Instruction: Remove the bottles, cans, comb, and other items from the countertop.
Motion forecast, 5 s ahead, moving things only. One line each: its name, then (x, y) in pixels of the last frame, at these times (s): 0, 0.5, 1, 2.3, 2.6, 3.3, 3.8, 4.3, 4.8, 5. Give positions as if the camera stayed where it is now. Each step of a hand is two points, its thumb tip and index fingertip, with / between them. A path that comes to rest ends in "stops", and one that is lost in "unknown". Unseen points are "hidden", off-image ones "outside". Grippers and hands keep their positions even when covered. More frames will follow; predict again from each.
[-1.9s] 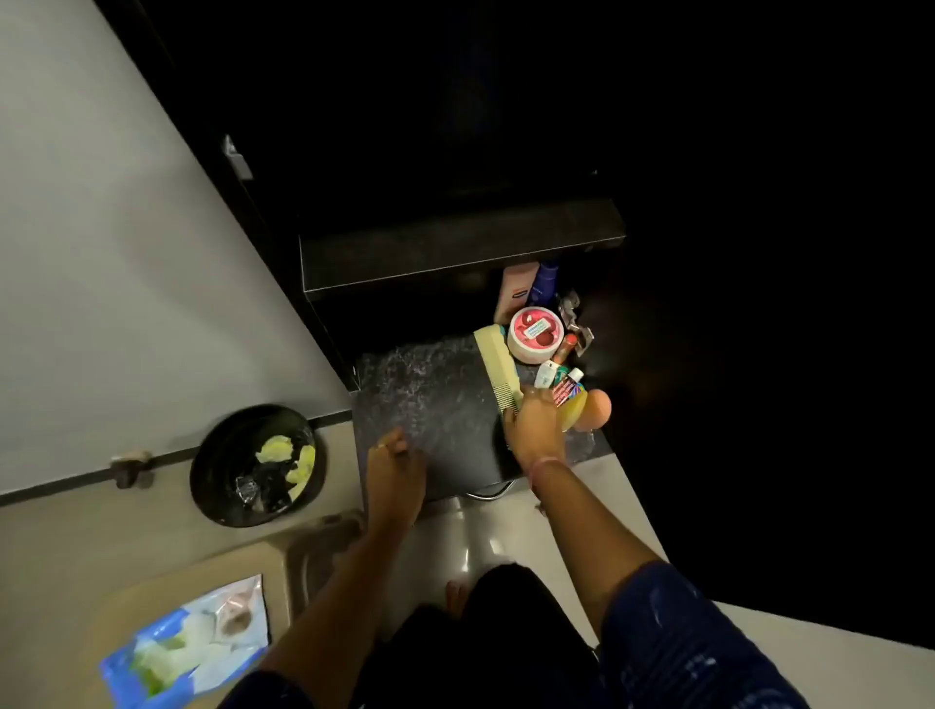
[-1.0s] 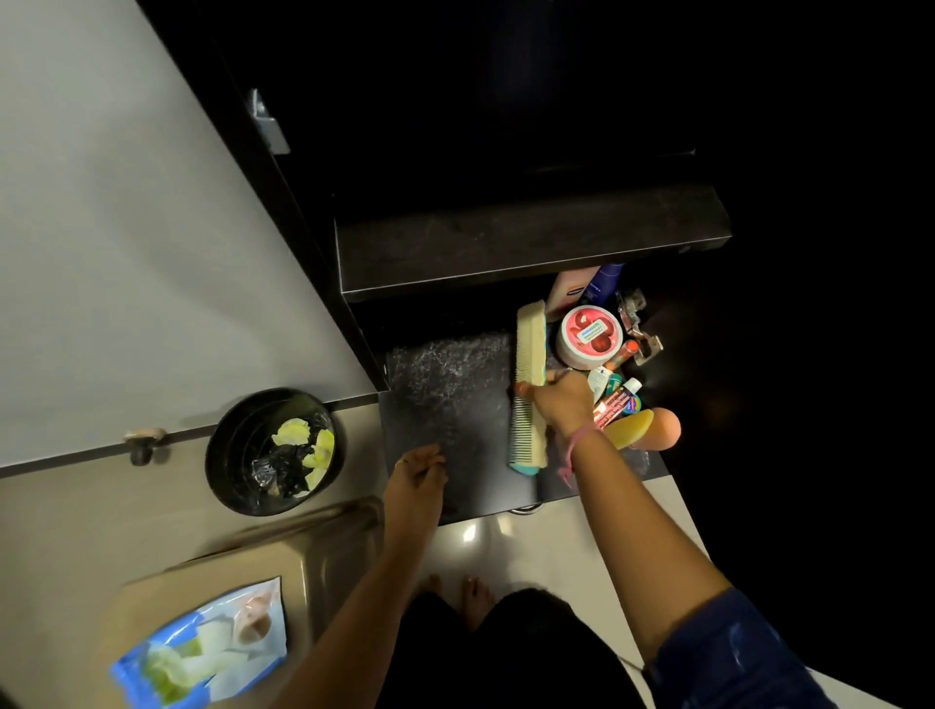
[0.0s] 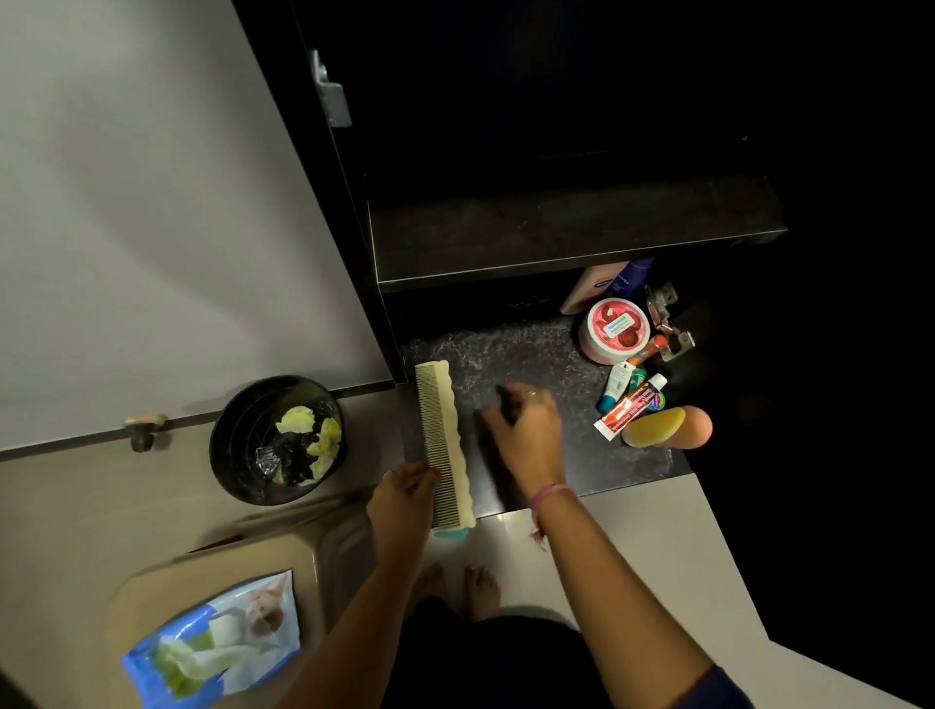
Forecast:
cream and teal combs: (444, 446) (441, 446) (443, 443) (486, 478) stops
round jar with red lid: (614, 330) (616, 317) (594, 315) (435, 321) stops
pink lotion tube: (592, 285) (592, 285) (592, 285) (592, 285) (562, 302) (481, 349) (467, 343) (465, 344) (468, 352) (468, 352)
dark blue bottle: (631, 276) (631, 276) (631, 276) hidden hidden (526, 371) (480, 400) stops
left hand: (433, 470)/(433, 467) (427, 473)/(428, 472) (441, 459)/(430, 449) (559, 318)/(538, 315) (607, 278)/(592, 271) (496, 342)/(475, 327) (475, 349)/(453, 330) (477, 347)/(448, 320) (614, 382)/(615, 356) (675, 432)/(654, 386)
right hand: (486, 412)/(501, 394) (566, 335)/(630, 309) (560, 324)/(633, 309) unknown

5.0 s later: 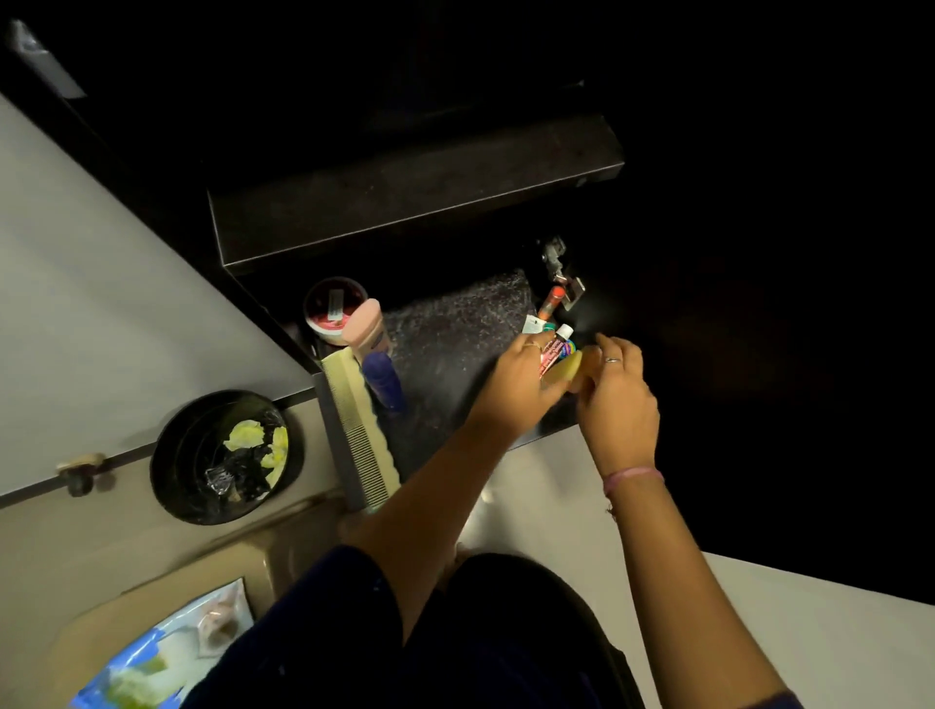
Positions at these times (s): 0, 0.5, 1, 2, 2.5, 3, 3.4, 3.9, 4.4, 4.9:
yellow tube: (562, 370) (558, 363) (406, 436) (391, 423) stops
peach-colored bottle: (587, 365) (574, 368) (431, 432) (410, 448) stops
red and white tube: (554, 349) (554, 349) (554, 349) (554, 349) (554, 349) (550, 351) (549, 339) (550, 336) (544, 332) (511, 323)
small green tube: (546, 332) (546, 332) (546, 332) (546, 332) (546, 332) (546, 332) (546, 332) (546, 332) (536, 327) (526, 323)
left hand: (570, 371)/(549, 333) (553, 359)/(553, 345) (412, 443)/(409, 422) (388, 433)/(383, 401) (461, 417)/(467, 389) (542, 356)/(525, 334) (541, 347)/(525, 341) (541, 344)/(513, 344) (549, 342)/(519, 348) (525, 342)/(508, 338)
right hand: (588, 375)/(601, 335) (573, 365)/(577, 349) (425, 432)/(426, 412) (393, 453)/(406, 429) (501, 443)/(514, 415) (555, 354)/(560, 331) (559, 355)/(568, 320) (555, 354)/(566, 326) (550, 348)/(570, 322) (514, 353)/(520, 338)

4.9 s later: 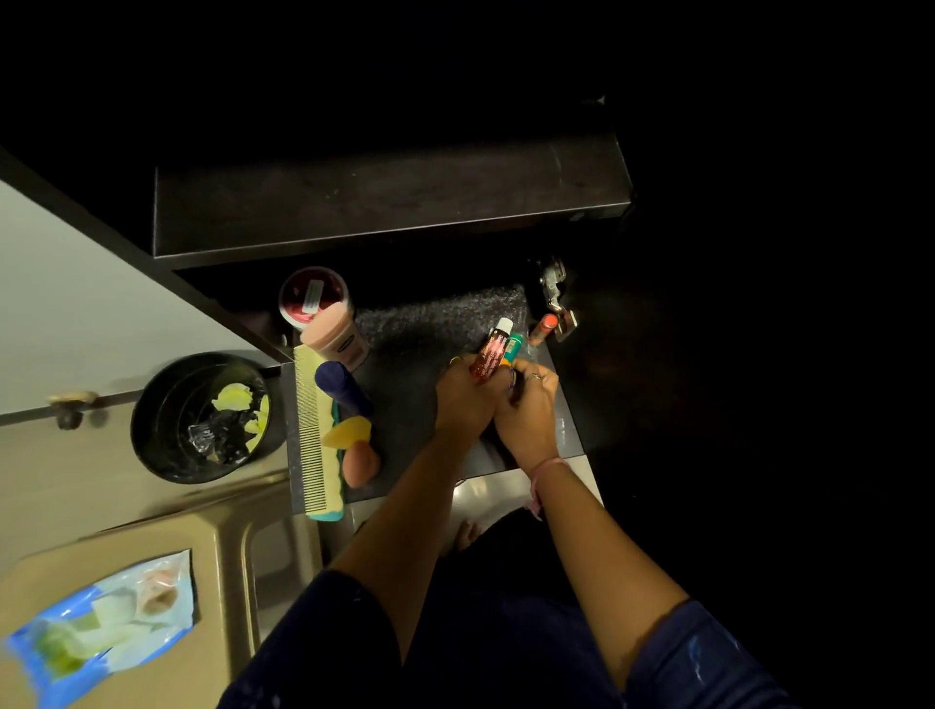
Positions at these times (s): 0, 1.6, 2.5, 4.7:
red and white tube: (492, 349) (375, 399) stops
small green tube: (513, 348) (391, 372) hidden hidden
small cosmetic stick with orange cap: (544, 329) (544, 329) (544, 329) (387, 439)
left hand: (504, 371)/(489, 362) (401, 418)/(420, 431) (415, 445)/(430, 447) (388, 501)/(390, 489)
right hand: (492, 379)/(503, 363) (381, 388)/(390, 381) (365, 358)/(377, 346) (381, 454)/(378, 439)

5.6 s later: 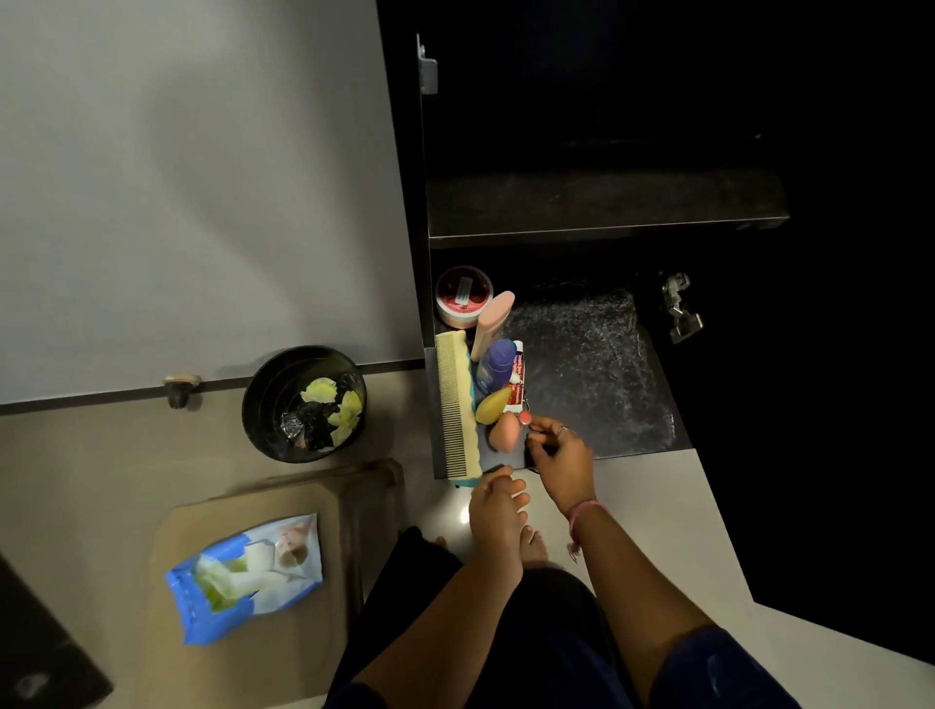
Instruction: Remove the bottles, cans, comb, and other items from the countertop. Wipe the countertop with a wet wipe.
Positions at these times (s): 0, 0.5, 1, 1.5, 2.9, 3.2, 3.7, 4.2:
white wet wipe: hidden hidden hidden hidden (304, 637) (461, 618) (605, 550) (608, 491)
left hand: (515, 477)/(517, 474) (470, 503)/(479, 501) (317, 605)/(334, 603) (178, 675)/(173, 675) (289, 624)/(299, 602) (459, 599)/(457, 573) (583, 540)/(579, 506) (599, 461)/(597, 454)
right hand: (536, 439)/(526, 421) (537, 471)/(537, 453) (411, 550)/(403, 542) (220, 624)/(221, 611) (324, 652)/(329, 596) (463, 634)/(475, 577) (621, 555)/(626, 510) (606, 476)/(597, 459)

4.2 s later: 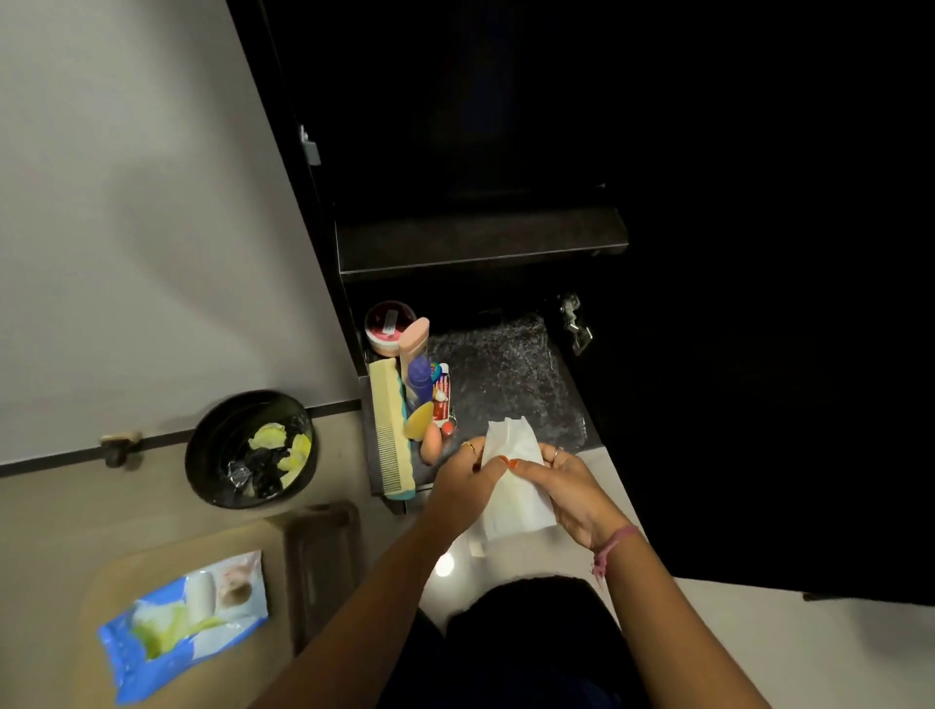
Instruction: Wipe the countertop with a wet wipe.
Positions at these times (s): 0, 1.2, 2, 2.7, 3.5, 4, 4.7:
white wet wipe: (514, 477) (522, 309) (544, 423) (530, 332) (553, 379) (494, 326) (530, 469)
left hand: (503, 451)/(503, 446) (406, 346)/(418, 338) (342, 248)/(305, 241) (339, 260)/(316, 254) (342, 265)/(308, 255) (343, 268)/(315, 249) (341, 266)/(307, 256)
right hand: (511, 463)/(507, 453) (531, 320)/(531, 319) (564, 447)/(539, 409) (541, 345)/(544, 318) (550, 394)/(560, 363) (484, 342)/(473, 315) (558, 494)/(517, 448)

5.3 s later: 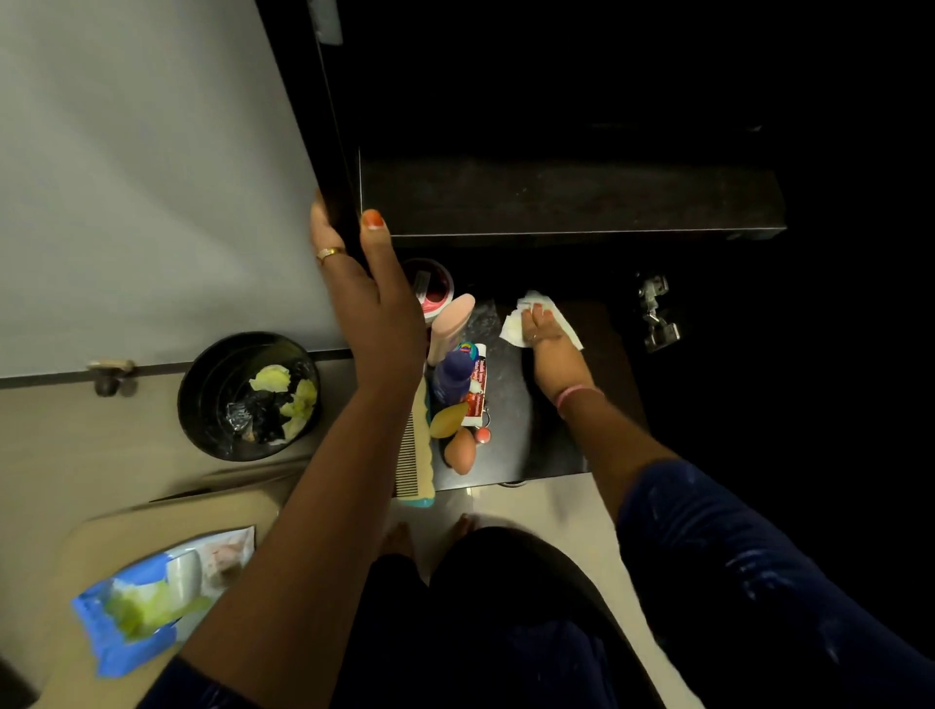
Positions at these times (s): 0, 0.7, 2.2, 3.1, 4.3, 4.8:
white wet wipe: (536, 322) (623, 438) (482, 291) (539, 351) (535, 466) (597, 426)
right hand: (546, 342)/(529, 305) (646, 494)/(630, 431) (500, 304)/(493, 297) (565, 363)/(556, 348) (573, 514)/(518, 483) (594, 471)/(585, 426)

